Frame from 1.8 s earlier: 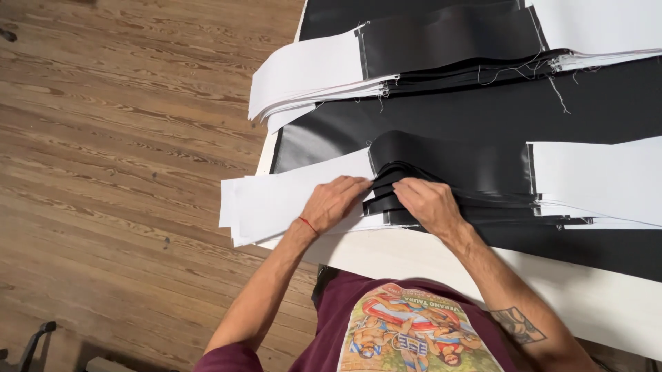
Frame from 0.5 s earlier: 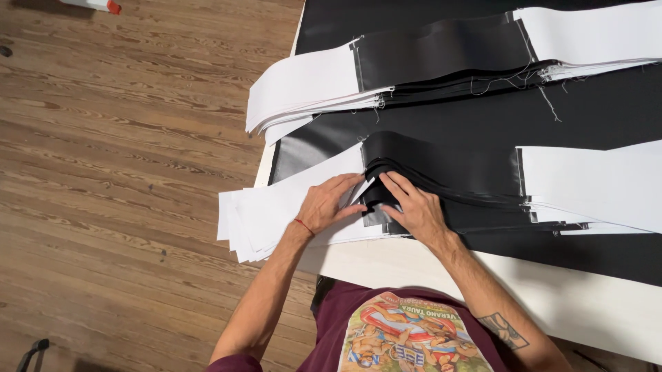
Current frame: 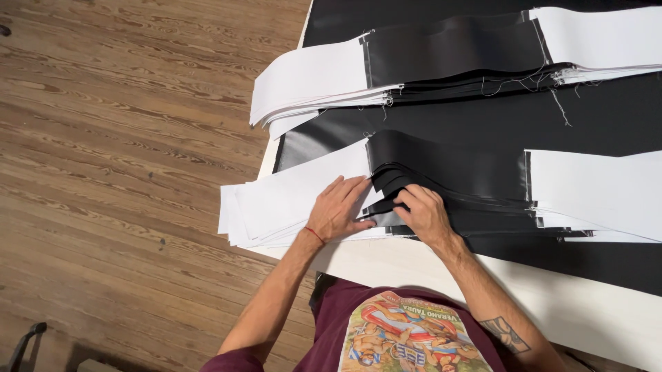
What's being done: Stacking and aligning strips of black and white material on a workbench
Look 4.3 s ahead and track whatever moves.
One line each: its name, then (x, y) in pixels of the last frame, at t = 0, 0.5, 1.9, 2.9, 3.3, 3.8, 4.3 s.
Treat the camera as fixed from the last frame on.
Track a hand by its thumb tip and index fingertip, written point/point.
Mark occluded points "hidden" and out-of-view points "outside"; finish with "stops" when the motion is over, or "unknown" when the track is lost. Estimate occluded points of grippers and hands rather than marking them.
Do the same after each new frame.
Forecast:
bundle of black and white strips: (449, 170) (445, 162) (475, 14) (464, 64) stops
bundle of black and white strips: hidden hidden (446, 209) (446, 209) (446, 209) (446, 209) (463, 202)
left hand: (377, 226)/(371, 180) (351, 170)/(361, 169) (254, 51)/(268, 37) (410, 67)/(390, 39) (408, 58)/(395, 37) (389, 205)/(379, 169) (381, 233)/(374, 205)
right hand: (395, 206)/(398, 202) (476, 188)/(473, 160) outside (515, 28)/(523, 24) (515, 24)/(523, 23) (425, 208)/(424, 189) (425, 214)/(428, 215)

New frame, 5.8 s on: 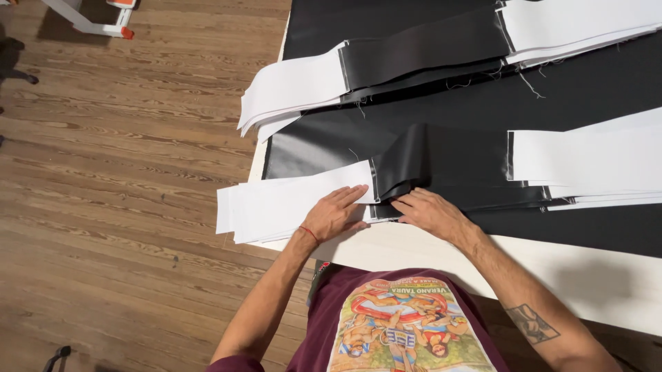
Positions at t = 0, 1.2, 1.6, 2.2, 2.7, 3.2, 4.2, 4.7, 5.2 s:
bundle of black and white strips: (443, 160) (433, 153) (436, 153) (434, 151) (434, 151) (435, 147) (426, 171) (447, 146) (439, 45)
left hand: (369, 224)/(363, 203) (351, 203)/(352, 195) (355, 196)/(357, 191) (350, 184)/(358, 180) (355, 192)/(358, 191) (355, 180)/(356, 177) (320, 200)/(333, 183) (277, 168)/(280, 156) (272, 101)/(279, 87)
right hand: (393, 219)/(394, 205) (402, 187)/(408, 187) (403, 189)/(402, 193) (405, 187)/(398, 186) (400, 181)/(411, 186) (406, 183)/(406, 187) (555, 171)/(545, 146) (660, 120)/(650, 118) (646, 34)/(644, 13)

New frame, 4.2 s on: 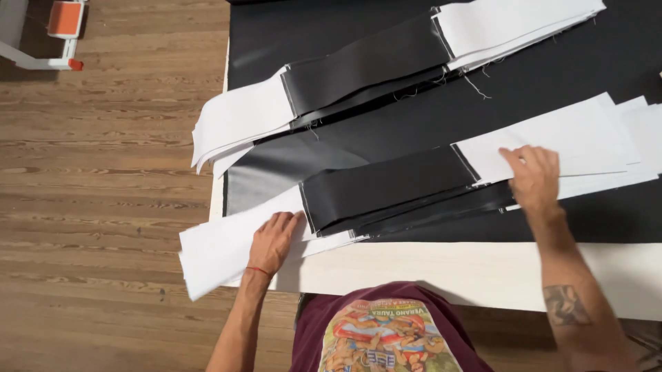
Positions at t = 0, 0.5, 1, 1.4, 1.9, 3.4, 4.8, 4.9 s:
bundle of black and white strips: (388, 188) (399, 169) (381, 65) (373, 68) stops
bundle of black and white strips: hidden (438, 212) (438, 212) (438, 212) (425, 197) (428, 183) (406, 172) (409, 173)
left hand: (287, 231)/(298, 212) (235, 209)/(236, 197) (223, 139)/(227, 123) (294, 205)/(294, 179) (322, 229)/(330, 216) (367, 240)/(365, 230) (333, 224)/(331, 220) (337, 218)/(335, 214)
right hand: (514, 170)/(501, 148) (599, 119)/(592, 115) (582, 26)/(576, 6) (469, 139)/(466, 127) (372, 251)/(377, 236) (379, 238)/(383, 236) (378, 232)/(375, 230) (385, 229)/(384, 224)

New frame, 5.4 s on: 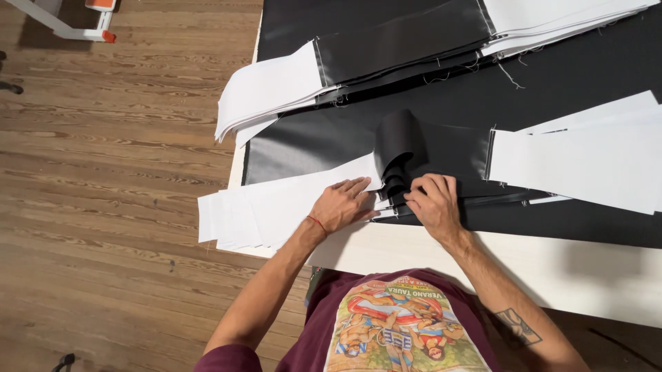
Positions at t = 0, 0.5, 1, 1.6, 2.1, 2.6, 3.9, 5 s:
bundle of black and white strips: (430, 152) (431, 147) (431, 143) (427, 145) (422, 144) (419, 155) (410, 154) (407, 156)
left hand: (376, 210)/(367, 196) (369, 194)/(367, 180) (359, 196)/(382, 195) (364, 205)/(363, 181) (356, 186)/(361, 177) (347, 206)/(356, 205) (346, 178)/(362, 174) (360, 213)/(354, 185)
right hand: (407, 195)/(410, 197) (408, 182)/(415, 175) (404, 211)/(402, 199) (401, 179)/(402, 182) (378, 215)/(384, 201) (390, 209)/(389, 208) (372, 217)/(369, 200) (374, 197)/(375, 197)

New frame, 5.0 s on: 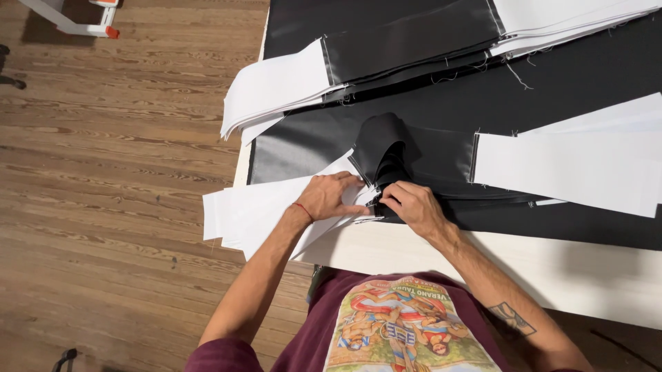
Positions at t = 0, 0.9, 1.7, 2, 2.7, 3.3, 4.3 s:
left hand: (368, 213)/(362, 185) (365, 195)/(361, 190) (363, 186)/(371, 181) (368, 193)/(371, 189) (376, 205)/(372, 188) (371, 193)/(374, 185) (350, 191)/(358, 186)
right hand: (382, 198)/(384, 198) (384, 199)/(385, 199) (391, 196)/(395, 198) (397, 214)/(396, 208) (397, 191)/(403, 193) (396, 209)/(394, 203) (377, 220)/(374, 199)

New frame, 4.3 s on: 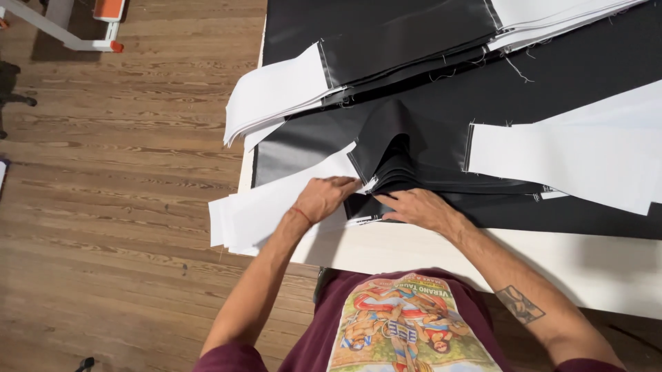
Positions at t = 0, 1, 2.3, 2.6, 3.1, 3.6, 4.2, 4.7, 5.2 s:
bundle of black and white strips: (414, 150) (395, 163) (405, 164) (388, 113) (389, 117) outside (382, 52) stops
left hand: (351, 191)/(359, 185) (366, 215)/(349, 186) (268, 176)/(280, 171) (259, 138)/(278, 133) (251, 145)/(262, 145) (225, 48)/(238, 25) (230, 134)/(255, 98) (401, 62)/(396, 33) (373, 204)/(360, 167)
right hand: (380, 218)/(376, 197) (397, 195)/(398, 192) (631, 108)/(620, 98) (578, 77)/(582, 65) (593, 87)/(605, 79) (594, 15)/(596, 7) outside (431, 35)/(439, 8) (418, 164)/(417, 156)

